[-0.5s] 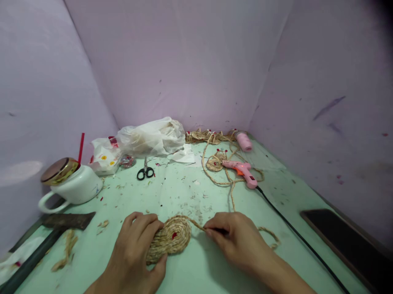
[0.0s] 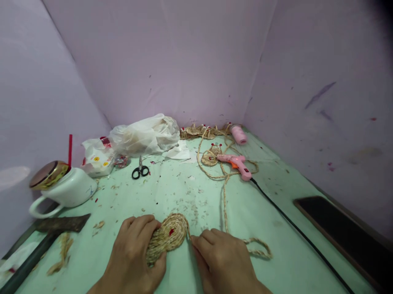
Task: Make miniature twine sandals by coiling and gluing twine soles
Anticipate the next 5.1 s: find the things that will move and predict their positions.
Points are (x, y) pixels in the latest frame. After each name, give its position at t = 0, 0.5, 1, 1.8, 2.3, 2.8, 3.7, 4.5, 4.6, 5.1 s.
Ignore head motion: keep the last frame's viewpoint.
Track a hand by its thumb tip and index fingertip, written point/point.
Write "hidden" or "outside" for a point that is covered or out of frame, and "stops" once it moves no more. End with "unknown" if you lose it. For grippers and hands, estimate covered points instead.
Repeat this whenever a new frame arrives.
coiled twine sole: (167, 237) (167, 236) (168, 237) (172, 240) (173, 239) (172, 241) (171, 241) (174, 242) (175, 242) (179, 227)
long braided twine cord: (225, 220) (225, 223) (224, 225) (223, 229) (220, 231) (213, 230) (215, 206) (213, 186) stops
left hand: (157, 247)/(162, 227) (158, 246)/(162, 227) (159, 246)/(163, 230) (165, 248)/(164, 243) (166, 249)/(165, 242) (165, 249)/(164, 242) (167, 251)/(167, 243) unknown
right hand: (199, 251)/(195, 252) (197, 251)/(194, 257) (193, 256)/(187, 255) (193, 269)/(181, 254) (189, 280)/(179, 270) (192, 267)/(179, 274) (187, 248)/(182, 246) (188, 245)/(185, 220) (191, 245)/(185, 221) (187, 212)/(188, 193)

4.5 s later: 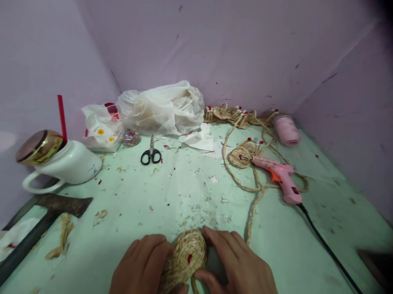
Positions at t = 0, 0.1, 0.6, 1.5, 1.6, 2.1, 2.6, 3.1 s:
coiled twine sole: (184, 260) (185, 260) (198, 264) (192, 256) (195, 245) (206, 242) (206, 241) (208, 232)
right hand: (201, 267)/(201, 236) (203, 267)/(201, 237) (215, 251)/(213, 210) (208, 240)/(207, 218) (212, 234)/(211, 217) (222, 256)/(208, 241) (215, 259)/(208, 240) (280, 235)/(272, 220)

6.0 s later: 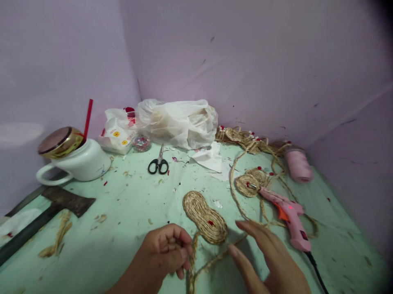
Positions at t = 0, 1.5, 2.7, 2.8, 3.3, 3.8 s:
coiled twine sole: (204, 217) (213, 235) (216, 202) (217, 206) (206, 240) (210, 235)
left hand: (190, 253)/(188, 247) (207, 225)/(218, 205) (208, 209)/(202, 201) (190, 187)/(179, 174) (213, 227)/(206, 223) (213, 221)/(203, 225)
right hand: (231, 247)/(232, 225) (221, 214)/(213, 209) (226, 227)/(222, 199) (235, 230)/(229, 196) (235, 228)/(228, 199) (231, 229)/(220, 229)

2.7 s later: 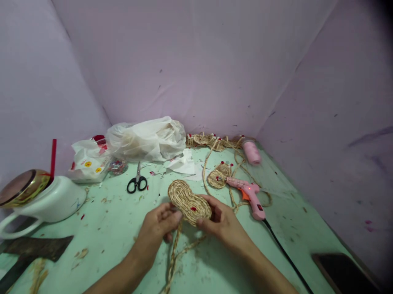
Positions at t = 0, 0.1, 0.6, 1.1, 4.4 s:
coiled twine sole: (189, 203) (191, 205) (182, 237) (187, 232) (176, 223)
pink hot glue gun: (249, 192) (249, 192) (249, 192) (249, 192) (272, 174)
miniature twine sandal with red pins: (220, 176) (220, 176) (220, 176) (220, 176) (241, 172)
left hand: (181, 210)/(179, 205) (163, 196)/(156, 187) (185, 223)/(182, 223) (187, 219)/(182, 226) (177, 213)/(174, 216)
right hand: (197, 220)/(193, 199) (205, 220)/(198, 194) (199, 217)/(196, 197) (199, 220)/(196, 224) (251, 179)/(244, 179)

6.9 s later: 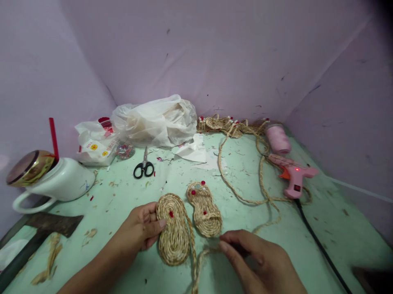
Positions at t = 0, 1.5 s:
coiled twine sole: (173, 229) (187, 278)
long braided twine cord: (215, 248) (241, 247)
left hand: (174, 219)/(173, 216) (176, 264)/(176, 254)
right hand: (223, 243)/(218, 246) (252, 224)/(246, 215)

